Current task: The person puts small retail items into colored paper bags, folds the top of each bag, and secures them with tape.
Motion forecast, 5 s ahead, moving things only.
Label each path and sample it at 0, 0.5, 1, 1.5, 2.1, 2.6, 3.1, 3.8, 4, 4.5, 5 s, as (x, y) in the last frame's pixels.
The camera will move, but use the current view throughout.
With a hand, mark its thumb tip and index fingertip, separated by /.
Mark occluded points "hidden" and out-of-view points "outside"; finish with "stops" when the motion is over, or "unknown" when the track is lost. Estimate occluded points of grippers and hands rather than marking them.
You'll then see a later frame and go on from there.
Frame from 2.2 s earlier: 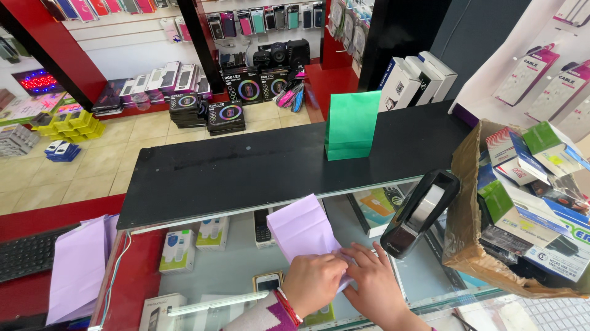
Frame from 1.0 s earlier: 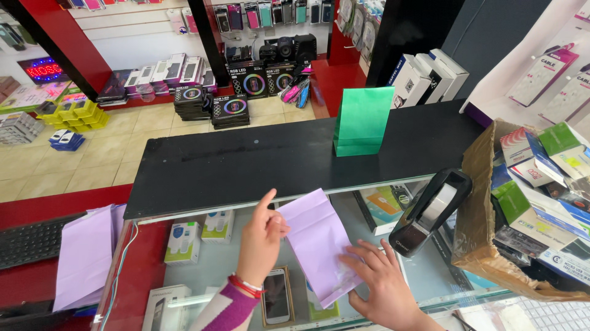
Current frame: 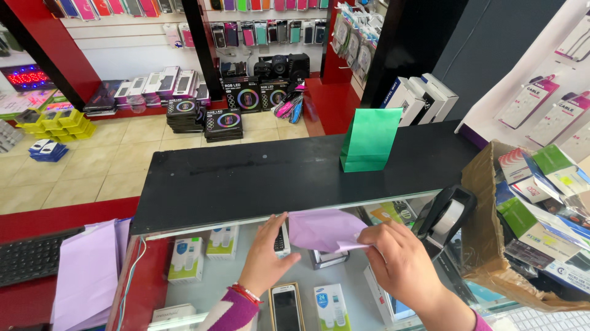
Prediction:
lilac paper bag: (327, 230) (315, 223) (300, 224) (319, 225) (283, 182) (315, 214) (318, 255) (304, 239) (296, 217) (300, 225) (302, 232)
left hand: (293, 251)/(285, 216) (275, 241)/(273, 212) (257, 208)/(245, 190) (307, 198)/(294, 167) (237, 194)/(231, 185) (286, 238)/(258, 207) (330, 281)/(305, 230) (281, 254)/(261, 223) (265, 245)/(253, 230) (278, 251)/(272, 242) (279, 259)/(254, 232)
right hand: (367, 244)/(363, 245) (359, 209)/(360, 201) (356, 228)/(353, 232) (356, 270)/(343, 247) (565, 216)/outside (488, 207)/(490, 194) (330, 251)/(326, 249) (314, 247)/(313, 208) (292, 281)/(288, 249) (311, 249)/(300, 251) (302, 268)/(286, 259)

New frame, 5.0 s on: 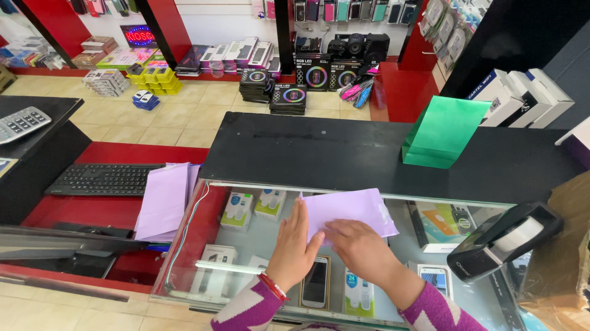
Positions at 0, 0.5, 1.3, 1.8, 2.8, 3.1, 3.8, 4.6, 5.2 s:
lilac paper bag: (347, 213) (339, 218) (337, 229) (263, 174) (167, 195) stops
green paper bag: (443, 132) (443, 132) (443, 132) (443, 132) (443, 132) (443, 132) (443, 132) (434, 134) (328, 182)
left hand: (319, 232)/(301, 202) (328, 248)/(318, 217) (316, 247)/(304, 205) (232, 198)/(231, 194) (191, 237)/(197, 228) (150, 261)/(160, 241) (231, 242)/(237, 236) (331, 243)/(338, 245) (300, 207)/(297, 190)
right hand: (339, 247)/(325, 234) (329, 263)/(327, 233) (351, 243)/(365, 208) (359, 234)/(379, 203) (216, 242)/(214, 210) (210, 250)/(202, 215) (362, 158)/(362, 131) (463, 132)/(466, 94) (371, 194)/(359, 189)

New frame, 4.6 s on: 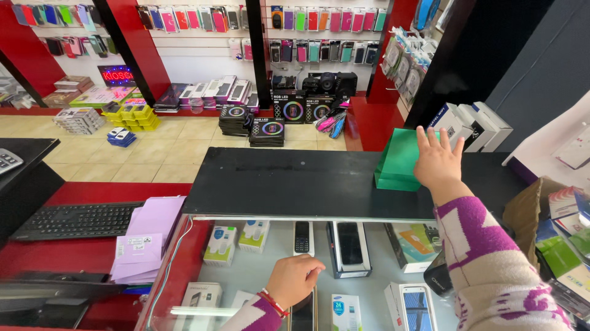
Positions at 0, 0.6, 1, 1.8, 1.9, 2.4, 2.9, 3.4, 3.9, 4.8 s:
green paper bag: (402, 161) (311, 210) (310, 241) stops
left hand: (317, 269)/(324, 271) (286, 236)/(282, 219) (317, 259)/(315, 240) (329, 280)/(335, 258) (329, 280)/(335, 258) (330, 282)/(336, 261) (331, 283)/(337, 262) (331, 277)/(334, 270) (332, 276)/(335, 279) (346, 294)/(340, 293)
right hand: (426, 158)/(424, 126) (351, 218)/(340, 215) (354, 278)/(338, 257) (339, 277)/(347, 271) (340, 278)/(346, 273) (343, 282)/(348, 276) (349, 287)/(349, 282) (356, 293)/(350, 286) (353, 292)/(349, 286) (355, 284)/(353, 283)

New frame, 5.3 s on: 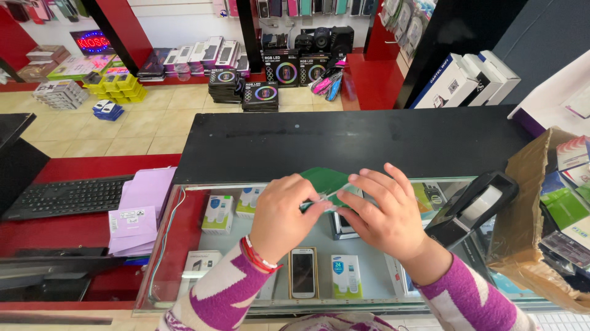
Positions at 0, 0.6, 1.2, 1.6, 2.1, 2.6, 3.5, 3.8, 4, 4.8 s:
green paper bag: (324, 184) (333, 186) (354, 199) (373, 192) (340, 184) (342, 199) (328, 148) (333, 157) (313, 173) (288, 180)
small black packet with green label: hidden hidden hidden hidden (454, 215) outside outside hidden hidden hidden
left hand: (324, 206)/(315, 207) (314, 224)/(299, 176) (315, 162)/(314, 148) (370, 151)/(366, 123) (298, 144)/(305, 137) (298, 161)/(306, 154) (281, 165)/(288, 161) (317, 204)/(316, 188) (303, 214)/(302, 207) (290, 221)/(272, 193)
right hand: (340, 207)/(338, 195) (345, 161)/(359, 164) (415, 208)/(409, 213) (406, 244)/(395, 229) (505, 228)/(510, 225) outside outside (367, 209)/(367, 193) (339, 207)/(340, 202) (326, 218)/(326, 220)

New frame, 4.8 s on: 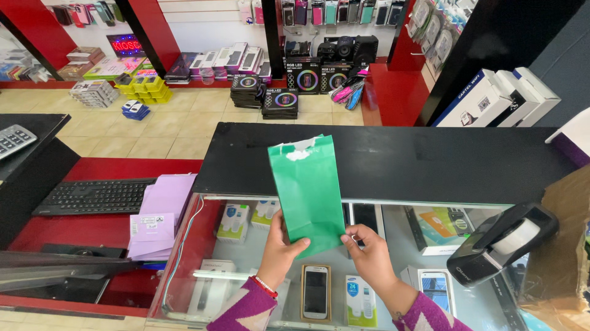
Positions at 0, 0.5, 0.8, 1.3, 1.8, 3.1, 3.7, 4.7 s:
green paper bag: (308, 196) (284, 211) (295, 210) (327, 224) (340, 242) (337, 248) (237, 229) (153, 215)
left hand: (307, 239)/(291, 208) (308, 243)/(306, 223) (308, 243)/(308, 220) (314, 245)/(316, 227) (312, 251)/(311, 211) (313, 258)/(305, 232) (206, 235)/(207, 220) (174, 192)/(169, 183)
right hand: (345, 237)/(345, 239) (343, 243)/(342, 242) (336, 248)/(347, 224) (341, 239)/(344, 230) (313, 264)/(312, 234) (354, 259)/(363, 219) (362, 264)/(362, 222) (386, 225)/(378, 221)

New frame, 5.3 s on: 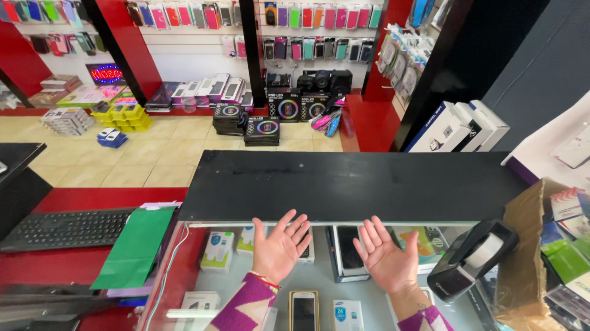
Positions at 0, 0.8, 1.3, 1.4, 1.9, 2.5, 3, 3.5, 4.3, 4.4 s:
green paper bag: (136, 246) (136, 246) (136, 246) (136, 246) (136, 246) (136, 246) (136, 246) (136, 246) (149, 230) (149, 232)
left hand: (253, 216)/(293, 209) (238, 219)/(276, 204) (238, 221)/(277, 207) (238, 221)/(277, 207) (240, 221)/(278, 208) (240, 222)/(278, 209) (240, 222)/(277, 209) (278, 236)/(284, 227) (164, 253)/(111, 228) (159, 254)/(107, 227)
right hand: (419, 230)/(373, 217) (414, 216)/(366, 207) (413, 216)/(366, 207) (413, 216)/(366, 207) (413, 215)/(366, 207) (412, 216)/(365, 208) (411, 217)/(364, 209) (383, 221)/(358, 217) (343, 242)/(337, 241) (343, 242)/(337, 240)

